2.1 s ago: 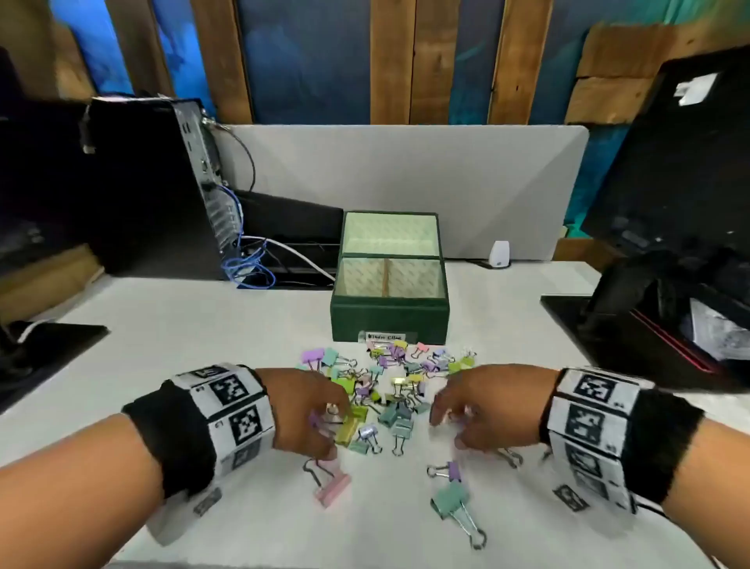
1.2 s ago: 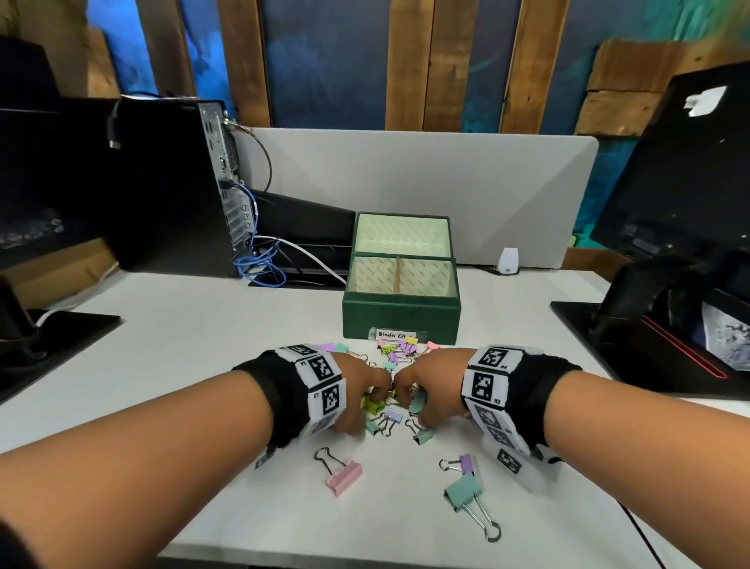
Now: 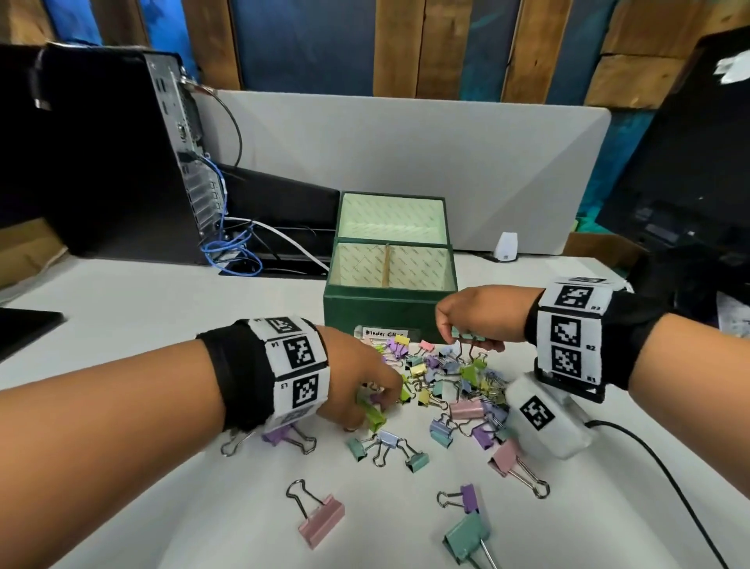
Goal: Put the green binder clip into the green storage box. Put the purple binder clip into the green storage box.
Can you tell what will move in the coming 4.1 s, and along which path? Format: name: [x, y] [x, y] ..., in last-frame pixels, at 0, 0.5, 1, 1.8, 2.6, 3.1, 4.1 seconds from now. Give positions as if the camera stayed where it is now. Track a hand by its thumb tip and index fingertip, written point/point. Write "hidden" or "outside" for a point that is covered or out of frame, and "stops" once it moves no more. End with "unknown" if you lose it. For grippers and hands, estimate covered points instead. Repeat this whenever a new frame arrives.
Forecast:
large green binder clip: [374, 415] [345, 394] stops
green and yellow binder clips: [370, 394] [374, 397] [354, 282] [367, 279] hidden hidden hidden
small yellow and purple binder clips: hidden hidden hidden hidden hidden [429, 368] [452, 316]
left hand: [371, 427]/[387, 408] [378, 427]/[386, 408] [360, 281]/[354, 292] [383, 245]/[367, 243] [382, 394]/[392, 357] [380, 394]/[390, 354] [372, 385]/[379, 369]
right hand: [459, 320]/[447, 341] [449, 319]/[443, 339] [406, 248]/[403, 236] [433, 312]/[410, 309] [424, 394]/[411, 361] [427, 398]/[414, 372] [452, 337]/[451, 324]

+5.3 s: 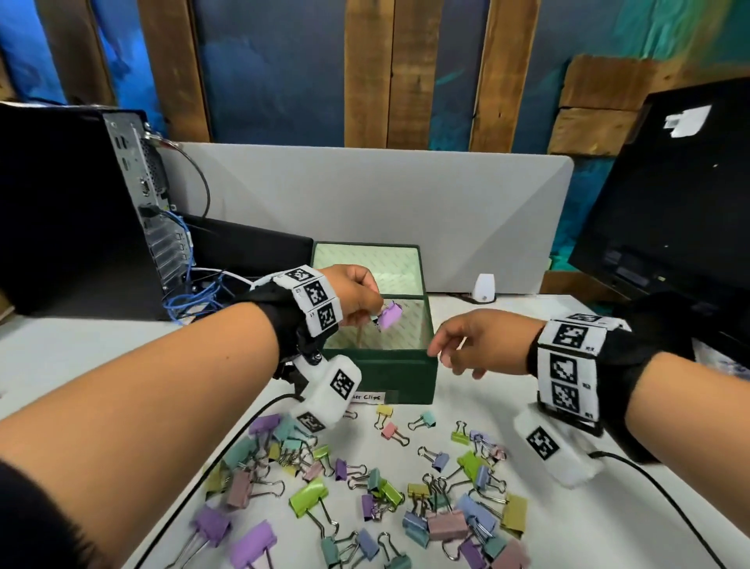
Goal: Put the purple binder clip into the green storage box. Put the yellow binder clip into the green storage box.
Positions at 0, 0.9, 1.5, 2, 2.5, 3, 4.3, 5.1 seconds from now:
small yellow binder clip: [384, 411] [384, 411] [384, 411] [395, 420] [405, 430] [416, 439] [449, 412] [392, 345]
left hand: [377, 314]/[376, 300] [395, 331]/[400, 318] [332, 439]/[353, 404] [357, 491]/[360, 429] [343, 480]/[380, 430] [346, 475]/[364, 452] [371, 337]/[368, 322] [361, 336]/[370, 320]
right hand: [444, 359]/[427, 358] [446, 292]/[450, 285] [384, 318]/[377, 322] [395, 465]/[359, 410] [413, 462]/[378, 433] [421, 465]/[403, 451] [449, 428]/[450, 418] [401, 321]/[394, 310]

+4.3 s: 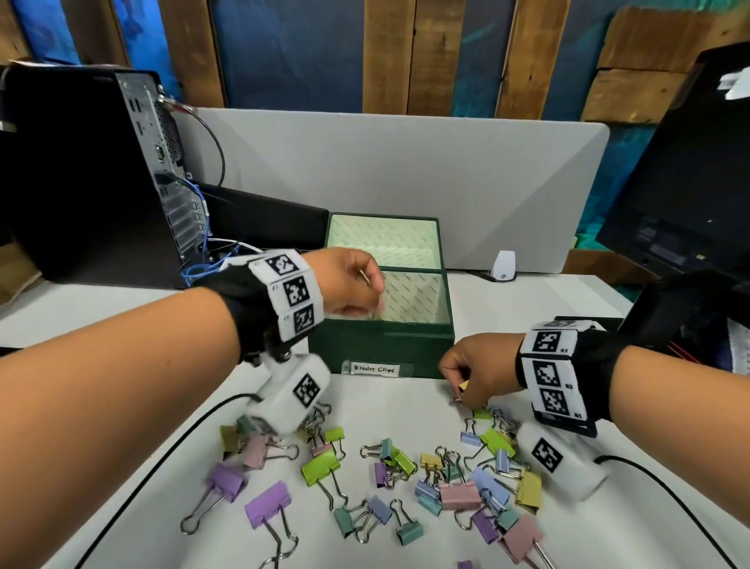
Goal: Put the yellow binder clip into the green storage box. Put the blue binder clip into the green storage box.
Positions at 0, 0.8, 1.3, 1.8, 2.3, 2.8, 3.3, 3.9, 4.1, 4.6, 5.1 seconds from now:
small yellow binder clip: [464, 386] [408, 317] hidden hidden hidden hidden hidden hidden hidden hidden hidden
small green and blue binder clips: [475, 426] [475, 426] [475, 426] [457, 422] [451, 425] [455, 420] [467, 322] hidden hidden hidden hidden
small blue binder clip: hidden hidden hidden hidden hidden hidden [471, 433] [471, 433] [471, 433] [471, 433] [488, 422]
left hand: [387, 309]/[384, 293] [376, 307]/[386, 291] [353, 461]/[375, 423] [400, 463]/[422, 438] [372, 442]/[388, 432] [366, 388]/[384, 382] [393, 291]/[399, 274] [377, 364]/[398, 349] [375, 441]/[398, 411] [399, 482]/[413, 439] [381, 459]/[400, 433]
right hand: [463, 403]/[464, 392] [418, 294]/[410, 282] [468, 410]/[447, 395] [456, 447]/[429, 417] [450, 442]/[434, 425] [455, 434]/[445, 421] [468, 331]/[469, 310] [443, 290]/[435, 284] [462, 345]/[447, 347] [510, 447]/[445, 437] [490, 437]/[472, 444]

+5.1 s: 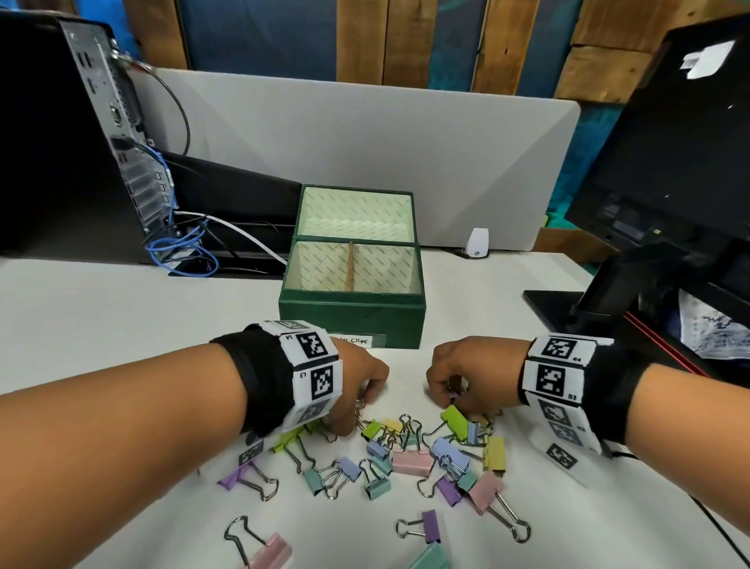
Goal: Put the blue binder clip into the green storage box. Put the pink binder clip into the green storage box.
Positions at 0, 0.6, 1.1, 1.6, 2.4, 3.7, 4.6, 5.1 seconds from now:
medium pink binder clip: [411, 463] [411, 463] [411, 463] [411, 463] [411, 463] [411, 463] [411, 463] [391, 385]
small blue binder clip: [455, 386] [391, 248] hidden hidden hidden hidden hidden hidden
left hand: [351, 424]/[371, 399] [352, 413]/[357, 398] [354, 392]/[357, 388] [371, 256]/[384, 245] [385, 469]/[415, 414] [360, 285]/[364, 276] [399, 368]/[412, 356] [421, 469]/[434, 445]
right hand: [457, 401]/[440, 407] [397, 245]/[381, 244] [451, 307]/[425, 310] [490, 435]/[469, 413] [469, 432]/[432, 411] [412, 258]/[405, 256] [463, 441]/[437, 419] [456, 439]/[446, 411]

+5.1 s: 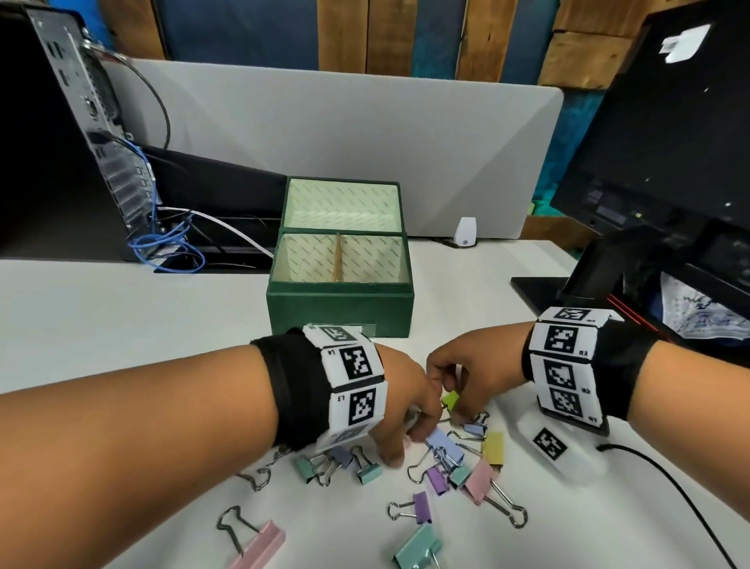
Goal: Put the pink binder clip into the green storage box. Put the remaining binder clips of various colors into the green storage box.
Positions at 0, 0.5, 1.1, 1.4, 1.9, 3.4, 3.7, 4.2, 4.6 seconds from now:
medium pink binder clip: [379, 369] [357, 295] [288, 231] hidden hidden hidden hidden hidden hidden
medium green binder clip: [451, 401] [435, 344] hidden hidden hidden hidden hidden hidden hidden
small teal binder clip: [369, 473] [369, 473] [369, 473] [369, 473] [368, 473] [386, 385] [387, 386] [386, 321] hidden
small teal binder clip: [306, 468] [306, 468] [306, 468] [306, 468] [312, 471] hidden hidden hidden [332, 387]
left hand: [411, 453]/[424, 430] [365, 333]/[386, 309] [301, 250]/[306, 216] [319, 261]/[325, 229] [318, 471]/[359, 399] [328, 430]/[341, 418] [337, 411]/[344, 415] [325, 420]/[338, 419] [332, 396]/[342, 400]
right hand: [446, 423]/[435, 397] [426, 364]/[418, 351] [314, 247]/[311, 219] [373, 334]/[361, 328] [363, 476]/[343, 395] [384, 402]/[371, 392] [387, 405]/[370, 390] [382, 345]/[371, 347] [374, 264]/[356, 250]

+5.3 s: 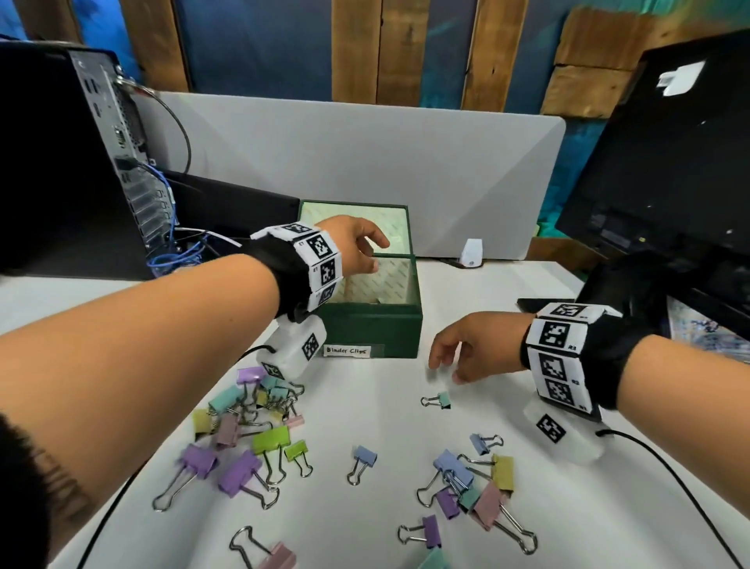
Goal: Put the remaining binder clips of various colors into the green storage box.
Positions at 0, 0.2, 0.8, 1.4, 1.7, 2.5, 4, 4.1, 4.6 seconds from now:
large green binder clip: [271, 440] [271, 440] [271, 440] [271, 440] [271, 440] [271, 440] [242, 340] [237, 307] [284, 251]
small teal binder clip: [443, 400] [443, 400] [456, 410] [451, 403] [455, 389] [382, 265] [307, 307] [312, 255] hidden
small blue binder clip: [479, 443] [479, 443] [471, 427] hidden hidden hidden hidden hidden hidden
left hand: [382, 266]/[386, 247] [398, 315]/[407, 301] [379, 464]/[384, 449] [376, 335]/[382, 326] [386, 263]/[380, 253] [286, 398]/[320, 386] [255, 351]/[268, 330] [250, 314]/[257, 293] [301, 263]/[292, 245]
right hand: [447, 379]/[425, 368] [449, 422]/[412, 399] [468, 445]/[421, 415] [456, 417]/[438, 411] [459, 408]/[447, 399] [380, 272]/[371, 262] [307, 323]/[287, 305] [308, 274]/[293, 247] [329, 295]/[321, 287]

